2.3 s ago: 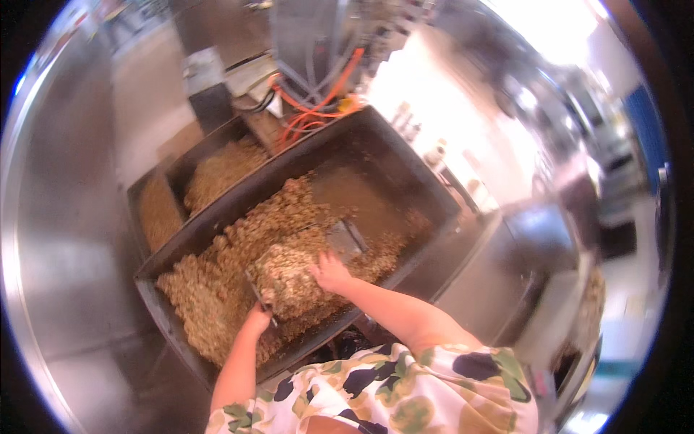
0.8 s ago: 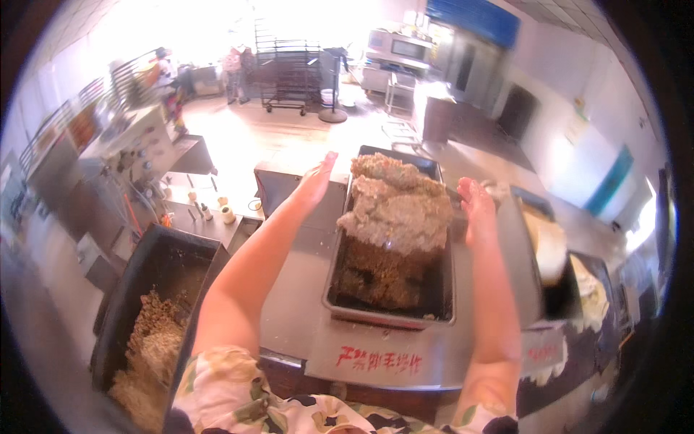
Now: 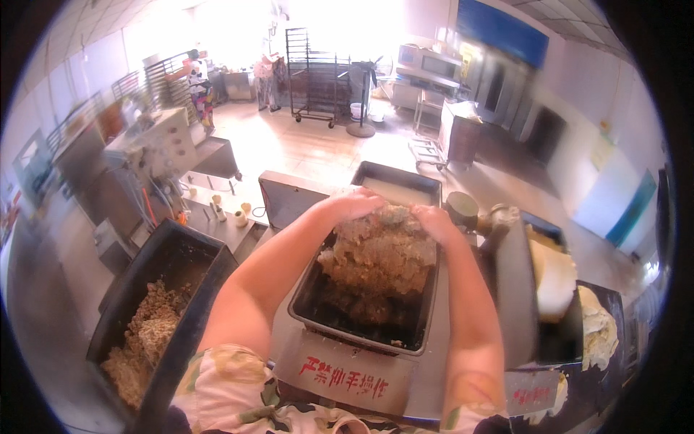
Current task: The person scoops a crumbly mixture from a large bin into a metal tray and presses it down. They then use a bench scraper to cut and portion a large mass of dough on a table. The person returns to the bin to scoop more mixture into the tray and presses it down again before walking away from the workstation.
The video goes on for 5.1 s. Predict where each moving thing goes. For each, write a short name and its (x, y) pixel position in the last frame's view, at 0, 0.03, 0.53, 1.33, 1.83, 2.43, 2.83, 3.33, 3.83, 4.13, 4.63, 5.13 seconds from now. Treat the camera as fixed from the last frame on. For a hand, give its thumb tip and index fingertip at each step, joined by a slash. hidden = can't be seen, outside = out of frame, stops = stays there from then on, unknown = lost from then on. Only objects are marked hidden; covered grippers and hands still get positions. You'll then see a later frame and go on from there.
lump of brown crumbly mixture: (380, 244) (380, 249) (371, 275) (374, 272) (377, 275) (381, 282) (378, 282) (378, 277) (378, 277) (378, 277) hidden hidden
left hand: (384, 198)/(378, 202) (380, 203)/(375, 204) (351, 286)/(358, 251) (368, 312)/(371, 272) (360, 301)/(375, 284) (360, 301)/(363, 300) (360, 305)/(367, 290) (320, 353)/(320, 321) outside/(452, 433) outside outside (513, 428)/(515, 423)
right hand: (412, 199)/(409, 207) (410, 203)/(407, 209) (394, 314)/(405, 281) (371, 303)/(386, 278) (375, 329)/(393, 299) (382, 370)/(403, 343) (394, 404)/(409, 385) outside/(440, 421) outside unknown

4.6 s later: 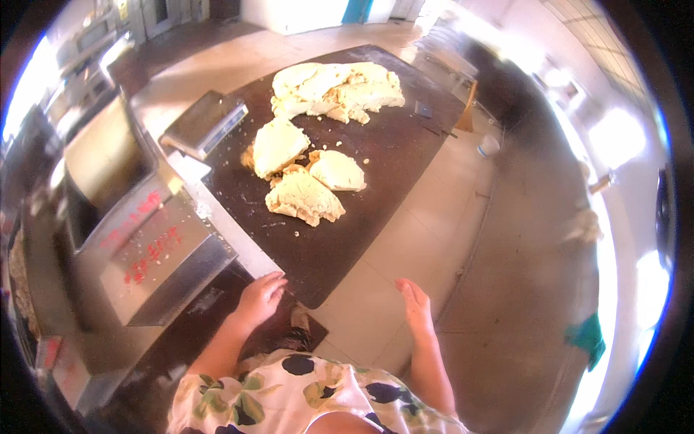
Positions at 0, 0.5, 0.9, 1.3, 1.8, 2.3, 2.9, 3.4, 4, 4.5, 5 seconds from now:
smooth rounded dough chunk: (337, 170) (337, 170) (325, 186) (328, 186) (364, 170) (359, 164) (366, 185) (366, 175) (100, 148) (108, 175) (108, 175)
left hand: (282, 292)/(285, 284) (286, 257)/(284, 249) (297, 262)/(295, 259) (328, 219)/(325, 216) (367, 171)/(350, 166) (369, 163)/(352, 154) (366, 185)/(343, 182) (366, 178)/(341, 173) (81, 216)/(61, 267) (276, 283)/(266, 282) (296, 273)/(288, 271)
right hand: (405, 286)/(400, 283) (358, 181)/(356, 181) (305, 161)/(305, 160) (316, 167)/(313, 169) (378, 159)/(370, 155) (371, 146)/(364, 145) (381, 152)/(369, 156) (378, 143)/(362, 146) (195, 53)/(183, 42) (266, 196)/(265, 192) (288, 209)/(284, 201)

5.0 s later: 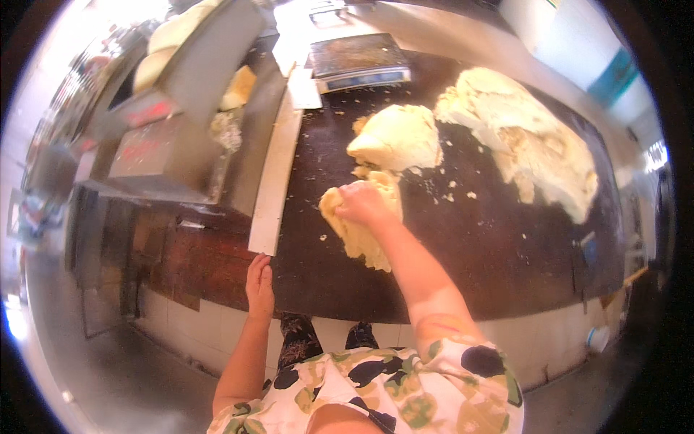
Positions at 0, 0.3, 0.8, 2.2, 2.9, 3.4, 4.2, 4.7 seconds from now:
cracked dough chunk: (363, 220) (379, 231) (397, 220) (377, 203) (376, 214) stops
metal cleaver: (578, 277) (578, 277) (578, 277) (578, 277) (578, 277) (578, 277) (578, 277) (586, 254)
left hand: (268, 267)/(269, 257) (339, 237)/(335, 219) (396, 249)/(393, 228) (359, 203)/(343, 186) (394, 298)/(405, 289) (425, 271)/(435, 254) (477, 256)/(479, 240) (473, 251)/(473, 236)
right hand: (338, 209)/(347, 198) (342, 260)/(342, 232) (395, 250)/(404, 229) (389, 219)/(407, 198) (424, 264)/(425, 258) (548, 283)/(548, 282) (587, 301)/(581, 300) (614, 255)/(613, 254)

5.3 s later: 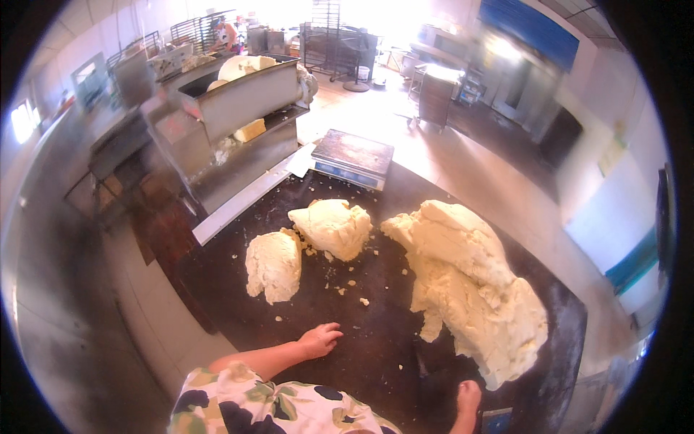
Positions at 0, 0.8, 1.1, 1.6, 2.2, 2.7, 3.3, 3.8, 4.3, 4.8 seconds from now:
metal cleaver: (434, 385) (404, 365) (403, 362) (408, 361) (433, 376) (417, 366) (487, 265) (462, 242) (443, 280) (482, 274)
left hand: (334, 343)/(340, 335) (342, 361)/(346, 355) (337, 363)/(342, 357) (329, 361)/(333, 356) (381, 354)/(380, 357) (381, 360)/(381, 358) (496, 260)/(496, 242) (487, 229)/(482, 234) (459, 294)/(447, 298) (512, 260)/(505, 268)
right hand: (460, 388)/(464, 385) (415, 366)/(431, 360) (409, 361)/(422, 358) (407, 366)/(417, 360) (489, 344)/(477, 357) (444, 362)/(436, 358) (474, 262)/(474, 257) (451, 252)/(454, 251) (433, 284)/(436, 288) (478, 273)/(480, 271)

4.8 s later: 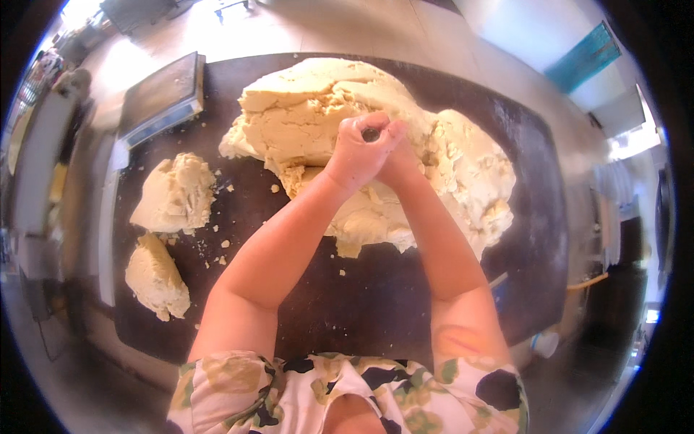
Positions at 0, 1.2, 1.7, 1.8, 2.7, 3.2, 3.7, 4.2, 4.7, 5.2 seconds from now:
metal cleaver: (372, 141) (434, 211) (388, 181) (383, 193) (405, 210) (340, 310) (478, 219) (439, 160) (401, 145) (475, 187)
thick oblong dough chunk: hidden (343, 213) (343, 213) (343, 213) (342, 215) (282, 272) (231, 253) stops
left hand: (402, 118)/(394, 136) (368, 185)/(355, 163) (363, 199)/(354, 173) (362, 203)/(353, 174) (363, 197)/(353, 172) (297, 241)/(295, 216) (193, 259)/(189, 241) (495, 117)/(481, 117) (430, 132)/(416, 148) (537, 188)/(502, 204)
right hand: (360, 148)/(363, 142) (439, 191)/(435, 190) (374, 167)/(377, 170) (370, 179)/(373, 177) (400, 191)/(402, 198) (354, 316)/(352, 306) (479, 224)/(479, 205) (408, 134)/(404, 113) (388, 155)/(388, 155) (440, 186)/(441, 180)

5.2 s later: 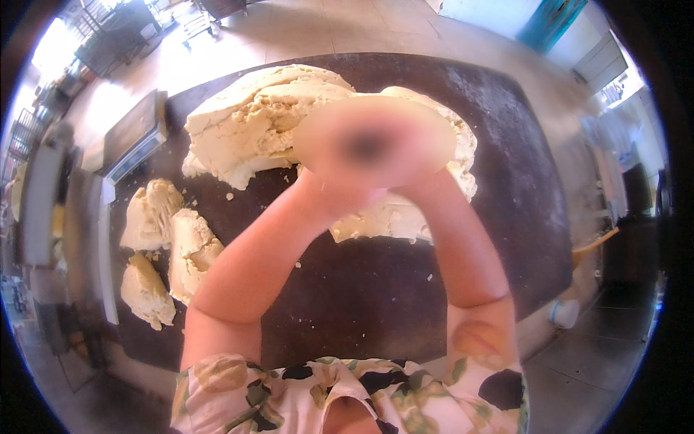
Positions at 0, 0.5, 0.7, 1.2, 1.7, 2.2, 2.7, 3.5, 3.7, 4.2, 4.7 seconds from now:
metal cleaver: (367, 150) (360, 156) (378, 170) (439, 211) (404, 174) (409, 217) (401, 205) (351, 309) (439, 290) (427, 299) hidden
flat angular dough slab: hidden hidden hidden (365, 208) (365, 208) (351, 214) (352, 213) (276, 250) (274, 257) (269, 255) (260, 263)
left hand: (418, 124)/(372, 156) (387, 143)/(381, 154) (401, 213)/(391, 223) (369, 178)/(364, 163) (384, 178)/(368, 165) (359, 201)/(349, 180) (366, 197)/(359, 183) (282, 245)/(283, 224) (283, 247)/(282, 226) (284, 262)/(272, 235) (197, 385)/(188, 376)
right hand: (348, 160)/(351, 154) (358, 162)/(364, 159) (361, 191)/(368, 189) (453, 191)/(450, 187) (398, 153)/(398, 156) (427, 214)/(426, 206) (404, 191)/(401, 204) (351, 316)/(345, 312) (433, 296)/(438, 286) (431, 304)/(426, 290) (307, 320)/(301, 311)

